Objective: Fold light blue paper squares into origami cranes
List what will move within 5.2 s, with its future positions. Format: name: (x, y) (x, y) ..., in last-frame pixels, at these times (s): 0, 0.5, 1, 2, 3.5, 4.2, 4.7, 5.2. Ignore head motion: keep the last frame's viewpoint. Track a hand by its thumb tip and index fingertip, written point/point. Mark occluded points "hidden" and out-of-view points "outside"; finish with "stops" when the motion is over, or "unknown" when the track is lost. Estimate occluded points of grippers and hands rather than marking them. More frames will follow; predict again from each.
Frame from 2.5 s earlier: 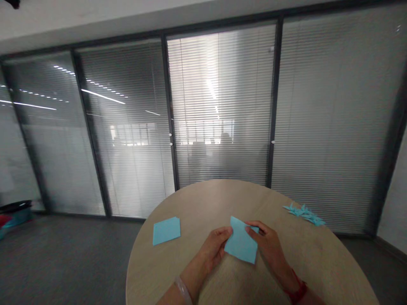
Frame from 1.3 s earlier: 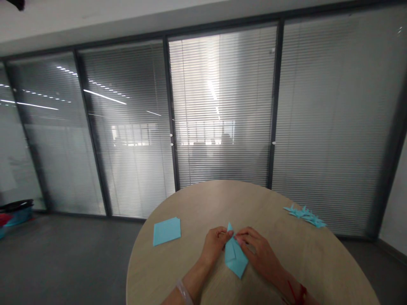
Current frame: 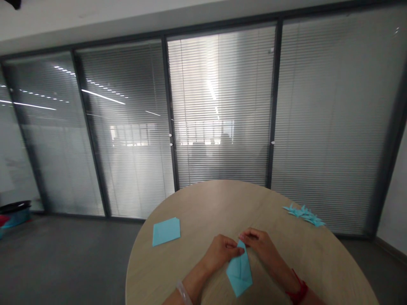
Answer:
light blue origami paper: (239, 269) (241, 268) (246, 243) (236, 255) (236, 256) (239, 266) (239, 265) (239, 263)
left hand: (247, 250)/(230, 257) (245, 246)/(233, 258) (246, 257)/(241, 227) (236, 238)/(232, 248) (240, 240)/(236, 242) (245, 246)/(241, 252) (244, 244)/(239, 258) (244, 244)/(236, 260)
right hand: (240, 235)/(241, 242) (239, 238)/(242, 245) (251, 223)/(251, 227) (239, 242)/(239, 242) (239, 241)/(241, 243) (238, 240)/(238, 244) (239, 241)/(240, 246) (240, 241)/(241, 246)

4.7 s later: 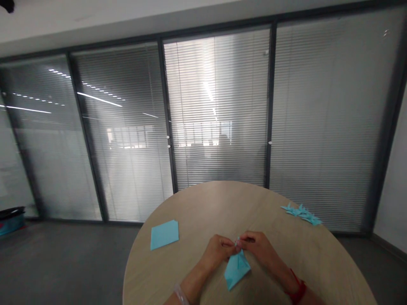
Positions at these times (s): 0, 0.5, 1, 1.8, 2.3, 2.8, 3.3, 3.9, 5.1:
light blue origami paper: (237, 267) (237, 265) (241, 241) (242, 239) (233, 247) (234, 254) (234, 256) (235, 261) (233, 256)
left hand: (242, 246)/(237, 259) (242, 245)/(234, 262) (245, 262)/(239, 227) (236, 245)/(238, 227) (231, 232)/(227, 244) (234, 238)/(232, 242) (233, 237)/(232, 242) (237, 242)/(236, 245) (226, 228)/(228, 246)
right hand: (237, 242)/(239, 247) (238, 242)/(240, 248) (246, 226)/(248, 232) (249, 224)/(250, 228) (239, 239)/(238, 240) (238, 237)/(238, 241) (237, 240)/(238, 243) (235, 247)/(238, 250) (236, 246)/(240, 252)

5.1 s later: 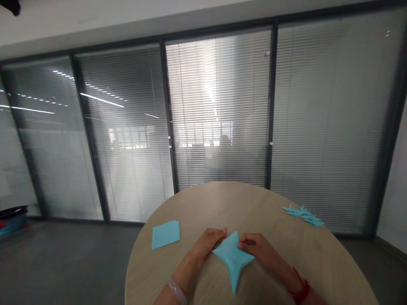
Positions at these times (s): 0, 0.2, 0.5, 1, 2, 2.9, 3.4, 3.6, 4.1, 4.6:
light blue origami paper: (234, 256) (234, 253) (235, 256) (238, 261) (243, 273) (238, 227) stops
left hand: (227, 228)/(229, 246) (230, 234)/(229, 246) (233, 240)/(234, 247) (236, 244)/(232, 250) (242, 252)/(236, 255) (231, 230)/(231, 224) (228, 228)/(226, 221) (227, 227)/(225, 220) (225, 225)/(224, 220) (225, 225)/(225, 224)
right hand: (237, 245)/(241, 251) (238, 243)/(241, 248) (238, 243)/(241, 248) (237, 244)/(240, 251) (236, 243)/(240, 248) (252, 221)/(249, 219) (248, 226)/(245, 223) (247, 226)/(245, 223) (247, 228)/(246, 224) (248, 227)/(247, 228)

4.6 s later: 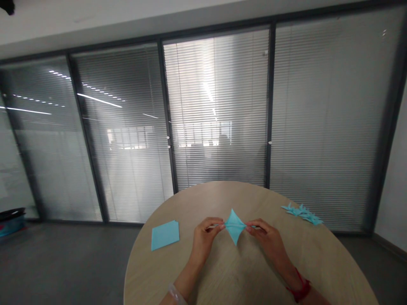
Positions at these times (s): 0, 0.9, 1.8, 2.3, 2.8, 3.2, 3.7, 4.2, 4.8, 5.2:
left hand: (224, 226)/(224, 224) (215, 217)/(217, 213) (211, 214)/(214, 215) (211, 214)/(214, 215) (211, 215)/(214, 216) (220, 222)/(217, 220) (226, 227)/(221, 223) (227, 228)/(227, 224) (230, 231)/(232, 233) (228, 230)/(231, 232)
right hand: (247, 227)/(247, 228) (247, 227)/(245, 228) (246, 229)/(244, 229) (247, 228)/(244, 230) (248, 227)/(246, 232) (246, 228)/(244, 229) (244, 230)/(242, 233) (242, 232)/(239, 231) (241, 234)/(238, 237) (242, 234)/(239, 238)

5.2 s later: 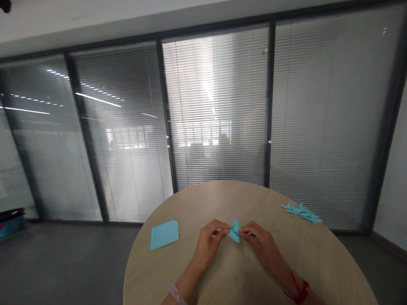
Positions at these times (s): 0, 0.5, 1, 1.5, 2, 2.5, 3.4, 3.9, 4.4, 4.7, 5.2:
light blue origami paper: (235, 231) (233, 226) (234, 231) (234, 236) (238, 224) stops
left hand: (228, 229)/(231, 231) (227, 225)/(223, 217) (226, 227)/(229, 226) (227, 229)/(231, 228) (229, 231)/(227, 216) (225, 227)/(228, 220) (222, 224)/(223, 215) (227, 228)/(226, 216) (226, 227)/(227, 221) stops
right hand: (242, 233)/(239, 237) (243, 233)/(242, 231) (249, 226)/(243, 220) (244, 231)/(240, 229) (249, 224)/(247, 222) (248, 225)/(247, 223) (251, 224)/(250, 222) (246, 228)/(244, 223) (247, 228)/(245, 223) (247, 227)/(245, 227) (248, 226)/(247, 227)

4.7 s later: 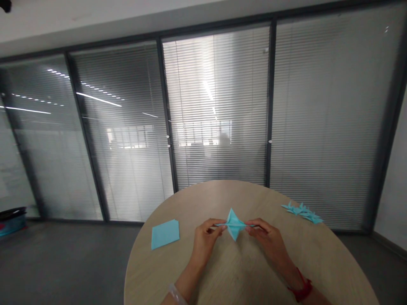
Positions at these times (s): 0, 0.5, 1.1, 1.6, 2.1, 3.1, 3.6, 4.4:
left hand: (226, 226)/(226, 223) (225, 225)/(224, 220) (222, 222)/(224, 217) (221, 221)/(223, 218) (219, 219)/(222, 219) (222, 221)/(221, 220) (223, 220)/(222, 222) (227, 226)/(228, 223)

